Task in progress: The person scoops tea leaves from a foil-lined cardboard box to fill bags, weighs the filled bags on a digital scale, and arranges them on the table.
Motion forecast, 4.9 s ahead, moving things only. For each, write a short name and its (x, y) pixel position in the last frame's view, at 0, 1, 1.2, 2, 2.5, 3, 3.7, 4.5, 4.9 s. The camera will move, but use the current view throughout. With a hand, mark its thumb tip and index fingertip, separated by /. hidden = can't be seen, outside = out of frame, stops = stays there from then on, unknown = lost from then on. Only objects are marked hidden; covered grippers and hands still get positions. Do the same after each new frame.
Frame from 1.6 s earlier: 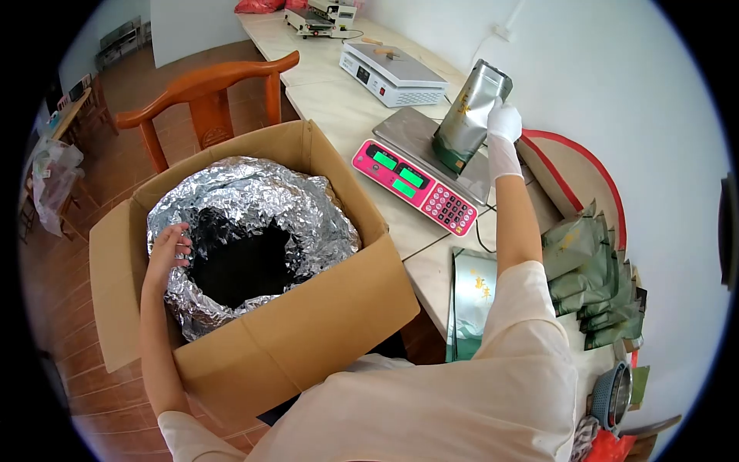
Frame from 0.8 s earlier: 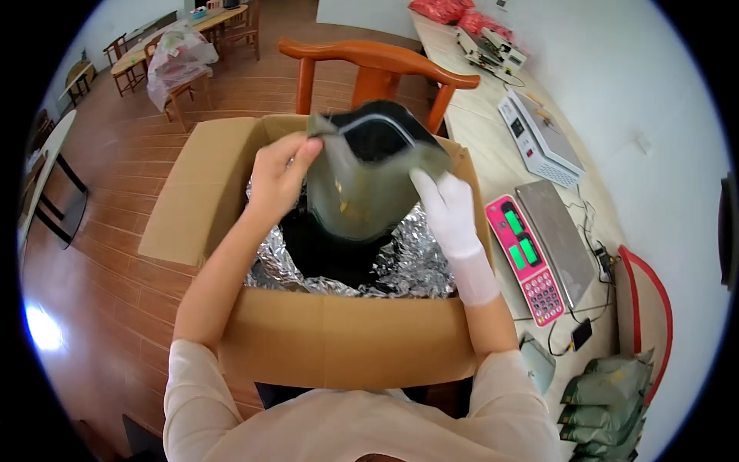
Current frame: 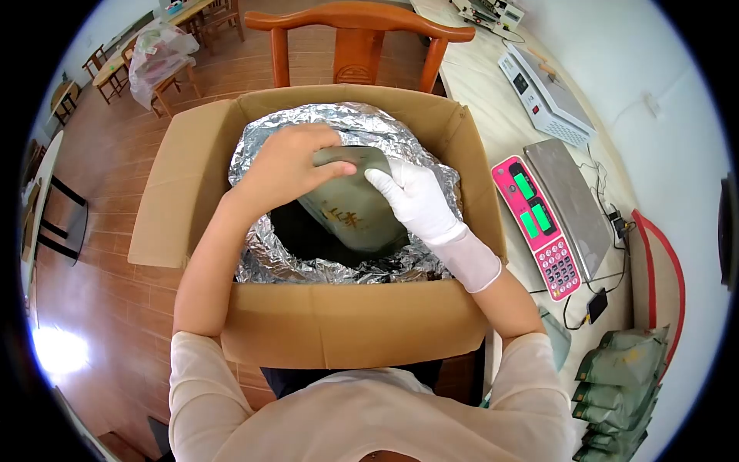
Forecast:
green tea pouch with gold lettering: (356, 208) (349, 204) (349, 208) (346, 227) (360, 233) (351, 205) (355, 210) stops
left hand: (347, 172)/(332, 146) (342, 179)/(330, 173) (346, 190)/(337, 181) (353, 207)/(341, 201) (355, 213)/(349, 207) (358, 192)/(344, 168) (362, 178)/(352, 173) (348, 180)/(347, 176) (347, 191)/(340, 189)
right hand: (371, 175)/(372, 182) (366, 184)/(378, 182) (365, 193)/(382, 195) (368, 211)/(376, 203) (373, 220)/(381, 212) (389, 188)/(398, 185) (377, 186)/(384, 176) (382, 190)/(395, 189) (374, 201)/(390, 200)

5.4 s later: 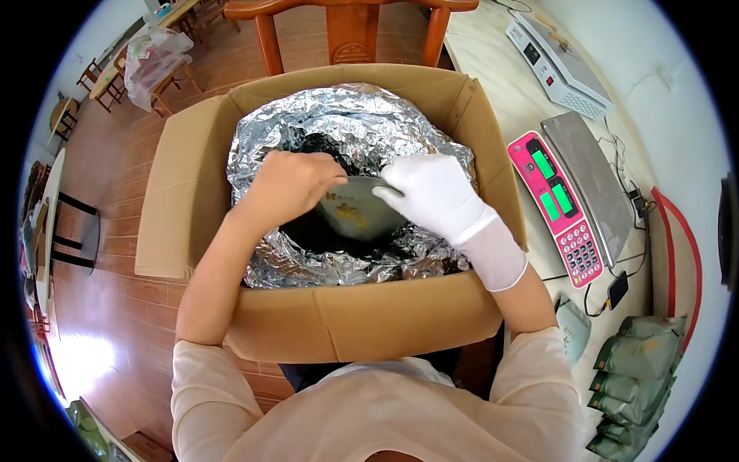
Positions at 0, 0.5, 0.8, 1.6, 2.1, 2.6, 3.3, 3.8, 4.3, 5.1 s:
green tea pouch with gold lettering: (356, 209) (365, 199) (374, 200) (377, 183) (646, 264) outside (617, 443) (617, 434) stops
green tea pouch with gold lettering: (574, 330) (574, 330) (574, 330) (574, 330) (574, 330) (574, 330) (574, 330) (554, 365) (654, 308) (342, 136)
left hand: (337, 184)/(336, 182) (339, 175)/(340, 172) (330, 159)/(329, 155) (325, 136)/(322, 137) (327, 139)/(331, 139) (346, 172)/(347, 175) (345, 175)/(344, 178) (346, 173)/(347, 174) (354, 176)/(359, 166) (296, 120)/(302, 125)
right hand: (379, 194)/(397, 189) (380, 172)/(388, 165) (390, 172)/(400, 166) (471, 138)/(470, 134) unknown

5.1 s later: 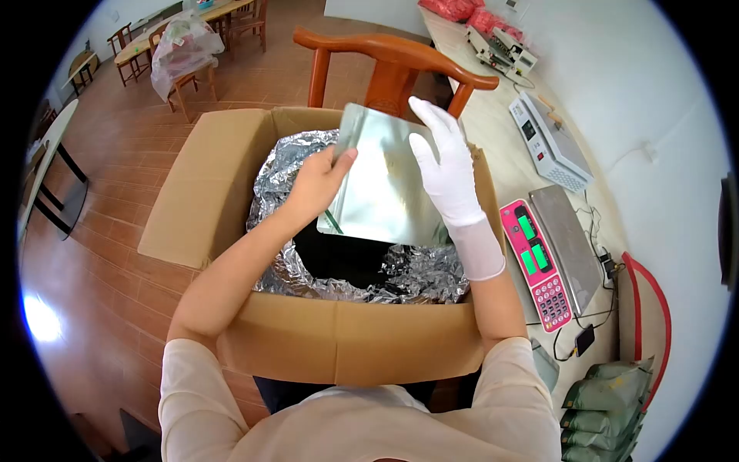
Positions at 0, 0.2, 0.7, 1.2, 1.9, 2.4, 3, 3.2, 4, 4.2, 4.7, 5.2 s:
green tea pouch with gold lettering: (385, 177) (385, 165) (408, 159) (407, 160) (410, 161) (406, 152) (402, 123) (410, 113) (372, 125) (398, 141) (492, 163) (470, 175)
left hand: (356, 153)/(353, 159) (348, 142)/(345, 134) (348, 141)/(361, 151) (359, 148)/(362, 163) (370, 182)/(363, 193) (367, 187)/(355, 195) (370, 152)/(367, 164) (378, 160)/(368, 170) (403, 189)/(417, 171) (413, 201)/(425, 180) (447, 260)/(444, 250) (403, 131)/(404, 107)
right hand: (424, 131)/(419, 102) (460, 132)/(405, 126) (384, 182)/(381, 156) (379, 185)/(380, 159) (375, 191)/(386, 186) (382, 195)/(393, 201) (392, 181)/(388, 164) (405, 179)/(403, 175) (418, 186)/(409, 159) (415, 183)/(407, 154) (457, 161)/(450, 141) (453, 164)/(446, 147)

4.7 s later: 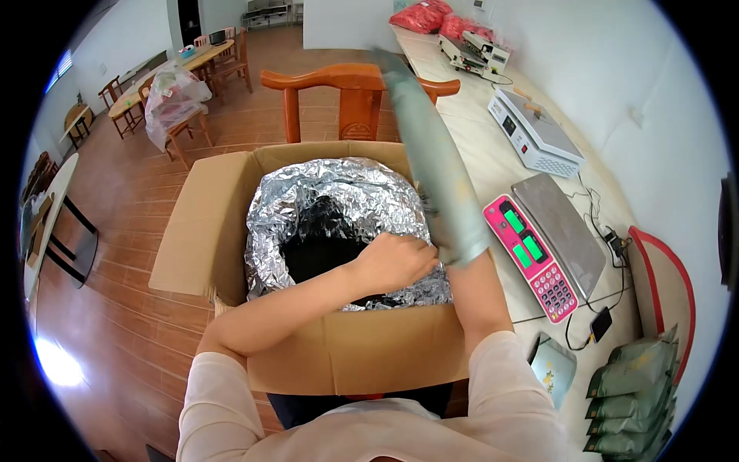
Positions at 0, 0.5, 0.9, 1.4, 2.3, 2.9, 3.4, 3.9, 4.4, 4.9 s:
green tea pouch with gold lettering: (433, 162) (418, 181) (415, 189) (441, 199) (456, 142) (388, 139) (288, 222) (312, 249) (305, 247) (300, 245)
left hand: (421, 263)/(418, 255) (352, 151)/(349, 130) (347, 143)/(347, 145) (370, 159)/(360, 146) (421, 240)/(412, 229) (346, 164)/(359, 129) (236, 148)/(238, 141) (300, 234)/(304, 231) unknown
right hand: (406, 168)/(397, 151) (408, 172)/(400, 157) (411, 178)/(403, 164) (419, 179)/(410, 166) (404, 155)/(399, 142) (324, 155)/(323, 144) (417, 190)/(397, 172) (368, 293)/(370, 292) unknown

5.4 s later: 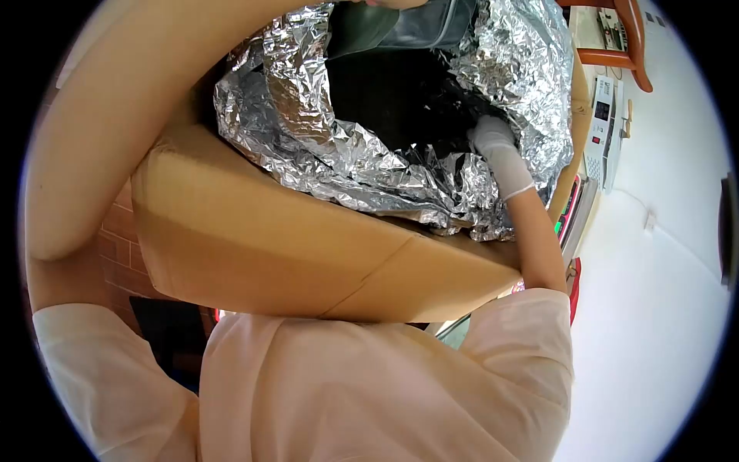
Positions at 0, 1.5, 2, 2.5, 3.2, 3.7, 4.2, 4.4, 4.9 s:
green tea pouch with gold lettering: (393, 28) (389, 42) (388, 64) (392, 38) (398, 35) (385, 35) (374, 58) (381, 53) (387, 36)
left hand: outside (391, 20)/(394, 12) (413, 27)/(404, 28) (405, 2)/outside outside (393, 0)/outside (402, 23)/(394, 23) (399, 12)/(389, 19) outside/(392, 1)
right hand: (469, 133)/(482, 123) (462, 103)/(455, 72) (472, 40)/(469, 33) (435, 93)/(428, 85) (343, 113)/(333, 74) (375, 114)/(365, 89) (499, 49)/(488, 22) (489, 27)/(473, 11) (423, 97)/(419, 88)

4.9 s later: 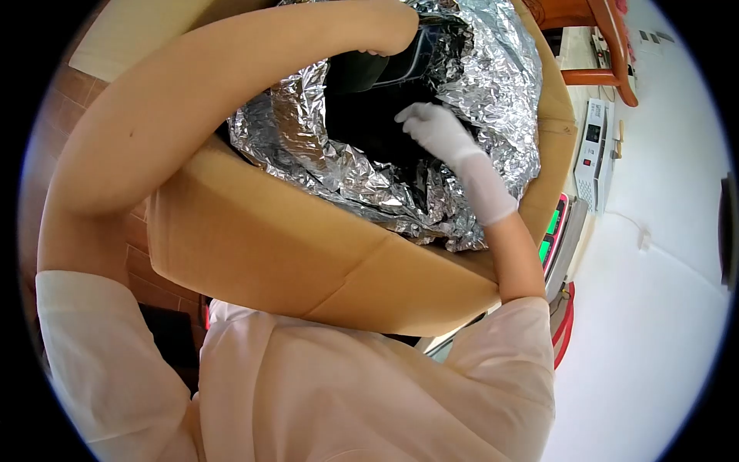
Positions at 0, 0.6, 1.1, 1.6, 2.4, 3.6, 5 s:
green tea pouch with gold lettering: (375, 69) (383, 67) (379, 67) (380, 70) (379, 68) (392, 66) (368, 76)
left hand: (382, 37)/(380, 38) (394, 31)/(389, 35) (375, 32)/(376, 32) (387, 46)/(381, 45) (386, 37)/(384, 37) (385, 31)/(385, 30) (386, 49)/(378, 58)
right hand: (405, 123)/(404, 115) (348, 149)/(346, 100) (347, 149)/(344, 126) (440, 120)/(438, 90) (453, 88)/(430, 75) (354, 121)/(357, 84) (475, 45)/(450, 42)

